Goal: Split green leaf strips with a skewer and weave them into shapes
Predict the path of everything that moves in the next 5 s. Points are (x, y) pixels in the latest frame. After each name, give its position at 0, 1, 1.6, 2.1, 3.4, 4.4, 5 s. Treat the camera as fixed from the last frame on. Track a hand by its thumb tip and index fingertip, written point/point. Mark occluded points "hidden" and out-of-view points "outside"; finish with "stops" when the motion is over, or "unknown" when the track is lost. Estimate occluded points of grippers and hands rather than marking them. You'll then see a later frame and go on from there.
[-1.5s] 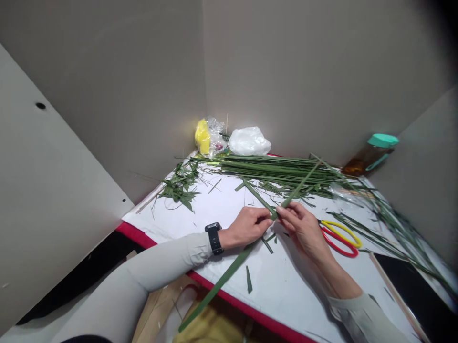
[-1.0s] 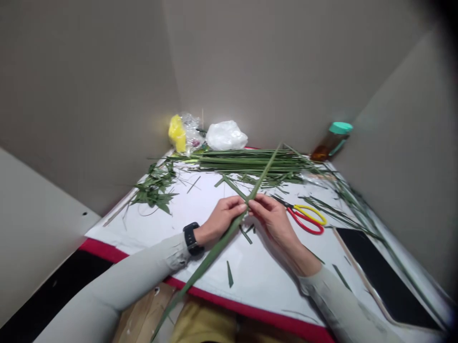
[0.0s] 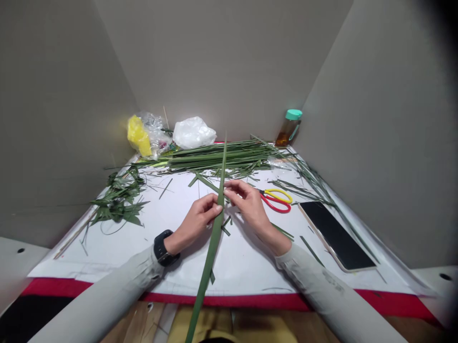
long green leaf strip: (216, 232) (211, 232) (211, 229) (264, 228) (273, 239) (239, 242) (239, 248)
left hand: (226, 206)/(221, 211) (228, 207)/(222, 211) (230, 213)/(228, 216) (228, 245)/(222, 245) (189, 231)/(182, 235) (164, 237)/(156, 242) (157, 239)/(153, 245)
right hand: (224, 191)/(224, 187) (222, 194)/(230, 195) (235, 183)/(247, 177) (292, 215)/(306, 205) (311, 242)/(318, 234) (225, 265)/(216, 241) (207, 243)/(199, 234)

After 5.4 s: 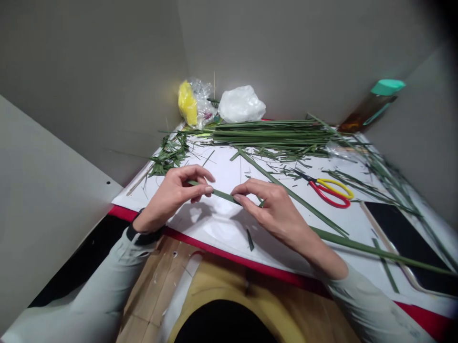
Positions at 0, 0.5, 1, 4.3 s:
long green leaf strip: (293, 225) (298, 218) (307, 225) (276, 214)
left hand: (215, 189)/(212, 183) (234, 177)/(229, 182) (226, 184)/(220, 182) (230, 220)/(239, 204)
right hand: (238, 196)/(232, 200) (240, 181)/(236, 187) (243, 190)/(236, 190) (387, 171)/(396, 168)

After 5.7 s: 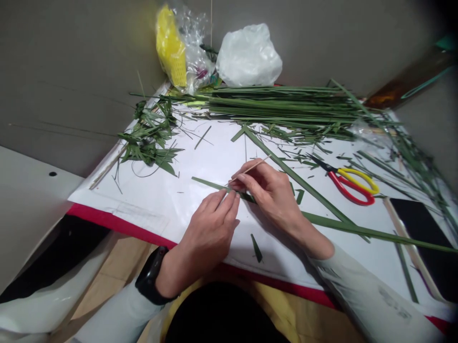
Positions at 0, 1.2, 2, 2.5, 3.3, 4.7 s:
long green leaf strip: (311, 218) (301, 214) (305, 217) (303, 217) (306, 218) (320, 210)
thin wooden skewer: (247, 171) (243, 172) (240, 175) (240, 175) (236, 176) (232, 176)
left hand: (235, 220)/(239, 197) (236, 219)/(239, 199) (235, 220)/(237, 200) (223, 210)/(223, 189) (216, 207)/(223, 190) (220, 184)/(213, 188)
right hand: (240, 174)/(238, 179) (234, 180)/(233, 183) (233, 181)/(232, 183) (233, 182)/(231, 183) (229, 185)/(227, 188) (230, 186)/(224, 184)

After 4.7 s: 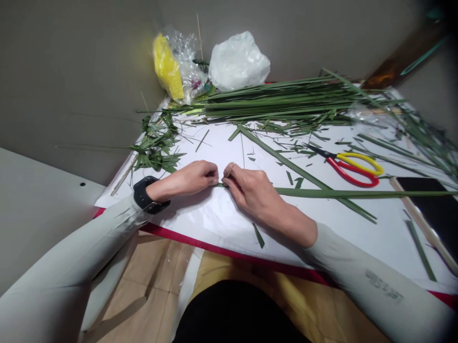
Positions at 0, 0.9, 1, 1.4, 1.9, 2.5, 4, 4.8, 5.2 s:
long green leaf strip: (315, 193) (309, 181) (307, 181) (306, 180) (313, 193) (321, 190) (229, 186) (237, 186) (244, 186)
thin wooden skewer: (230, 171) (229, 174) (230, 171) (229, 172) (229, 175) hidden (414, 165) hidden hidden
left hand: (220, 180)/(215, 184) (218, 184)/(215, 189) (218, 185)/(213, 191) (221, 185)/(209, 192) (228, 187)/(213, 194) (224, 187)/(210, 195) unknown
right hand: (228, 181)/(224, 180) (225, 182)/(223, 181) (226, 181)/(224, 180) (226, 182)/(223, 182) (225, 184)/(222, 183) (230, 184)/(224, 181) (392, 167)/(384, 168) (361, 199)/(346, 198) (314, 178)/(301, 172)

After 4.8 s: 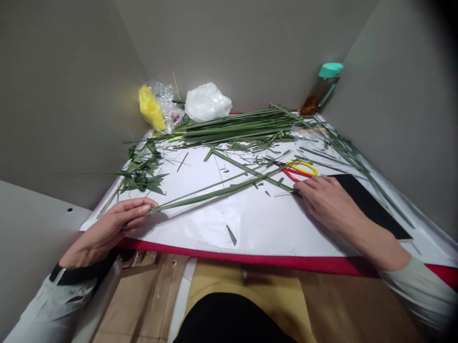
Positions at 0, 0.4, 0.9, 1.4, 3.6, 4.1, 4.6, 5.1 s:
long green leaf strip: (212, 196) (214, 194) (205, 186) (216, 197) (142, 133) (193, 185) (192, 200) (199, 208)
red and yellow scissors: (295, 169) (295, 169) (295, 169) (295, 169) (295, 169) (292, 168) (305, 151) (311, 166)
right hand: (305, 195)/(297, 196) (264, 182)/(257, 179) (226, 173)/(226, 179) (219, 148)/(215, 149) (119, 251)/(122, 230) (308, 172)/(301, 172) (308, 156)/(306, 143) (295, 162)/(294, 166)

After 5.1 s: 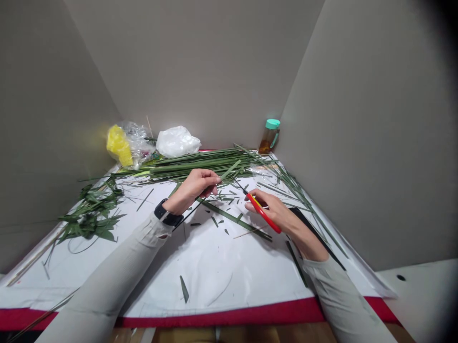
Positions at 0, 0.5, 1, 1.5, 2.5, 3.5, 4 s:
long green leaf strip: (143, 262) (155, 251) (156, 249) (150, 240) (100, 214) (163, 72) hidden
red and yellow scissors: (258, 207) (257, 208) (260, 207) (260, 194) (223, 269) stops
narrow green leaf offcut: hidden hidden hidden (194, 232) (141, 259) hidden hidden
left hand: (224, 180)/(220, 185) (238, 188)/(234, 193) (235, 189)/(232, 193) (235, 168)/(231, 173) (225, 95)/(221, 107) unknown
right hand: (244, 203)/(247, 205) (241, 202)/(248, 212) (247, 203)/(261, 212) (251, 195)/(251, 183) (214, 222)/(210, 228) (317, 200)/(311, 199) (134, 122)/(134, 107)

